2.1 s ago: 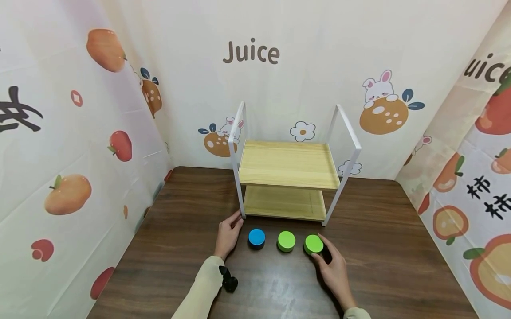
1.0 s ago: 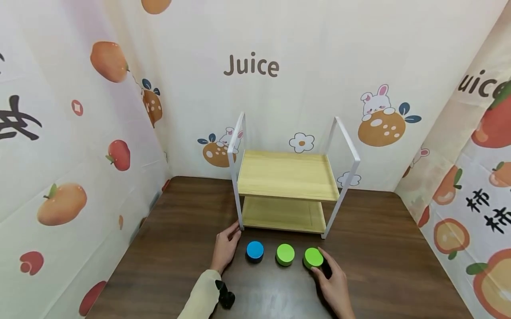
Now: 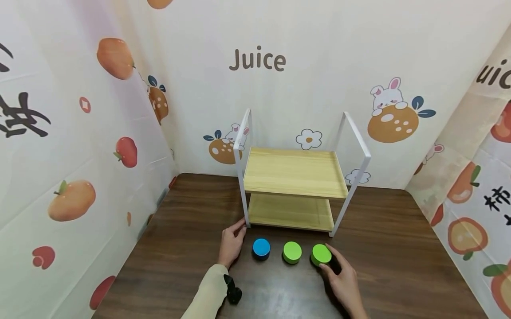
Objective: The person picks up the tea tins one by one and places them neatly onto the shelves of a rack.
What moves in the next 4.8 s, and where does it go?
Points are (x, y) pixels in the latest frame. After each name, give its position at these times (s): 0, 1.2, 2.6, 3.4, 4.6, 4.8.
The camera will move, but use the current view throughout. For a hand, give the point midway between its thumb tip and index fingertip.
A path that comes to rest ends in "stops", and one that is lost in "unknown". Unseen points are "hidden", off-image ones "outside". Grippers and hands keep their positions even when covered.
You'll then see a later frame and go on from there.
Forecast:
green round tea tin: (321, 254) (291, 226) (255, 180) stops
right hand: (324, 256) (294, 228) (255, 180) (255, 178) (268, 216) (276, 226)

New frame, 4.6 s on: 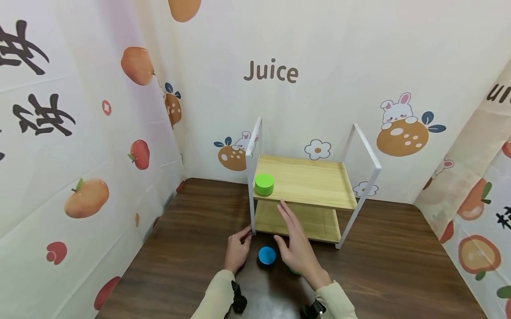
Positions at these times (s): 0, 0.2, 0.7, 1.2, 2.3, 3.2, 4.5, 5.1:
right hand: (277, 222) (284, 233) (302, 255) (303, 260) (303, 260) (298, 264) (294, 268) (295, 268)

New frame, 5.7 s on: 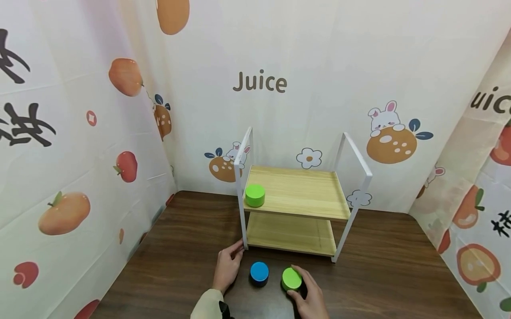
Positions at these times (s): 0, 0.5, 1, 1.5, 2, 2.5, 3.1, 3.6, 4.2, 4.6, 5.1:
green round tea tin: (291, 279) (291, 280) (291, 279) (292, 279) (292, 279) (293, 279) (291, 278) (290, 273) (291, 256) (289, 240) (293, 226)
right hand: (289, 281) (289, 281) (289, 282) (289, 282) (289, 281) (290, 281) (289, 280) (289, 275) (290, 258) (289, 243) (293, 228)

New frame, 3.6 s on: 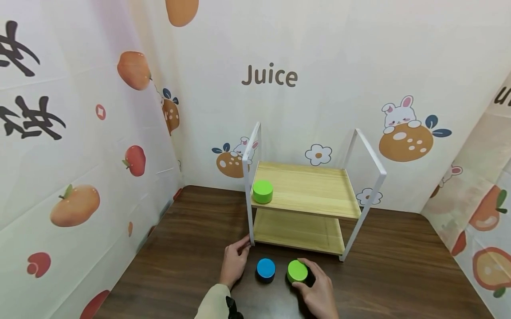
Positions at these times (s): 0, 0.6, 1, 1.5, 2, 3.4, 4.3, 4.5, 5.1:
green round tea tin: (297, 271) (298, 254) (297, 238) (301, 224) (302, 204) (299, 196) stops
right hand: (295, 273) (297, 256) (296, 241) (301, 226) (301, 206) (299, 197) (303, 195) (303, 195) (307, 200)

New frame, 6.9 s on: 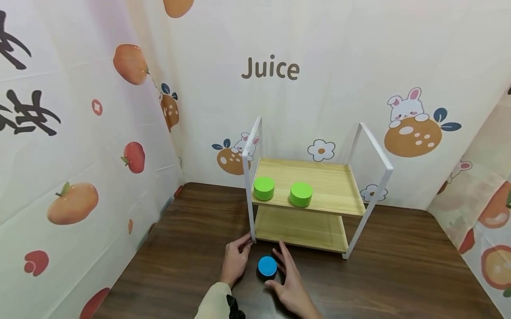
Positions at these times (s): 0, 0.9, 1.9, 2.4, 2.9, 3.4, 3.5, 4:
right hand: (272, 263) (273, 262) (265, 268) stops

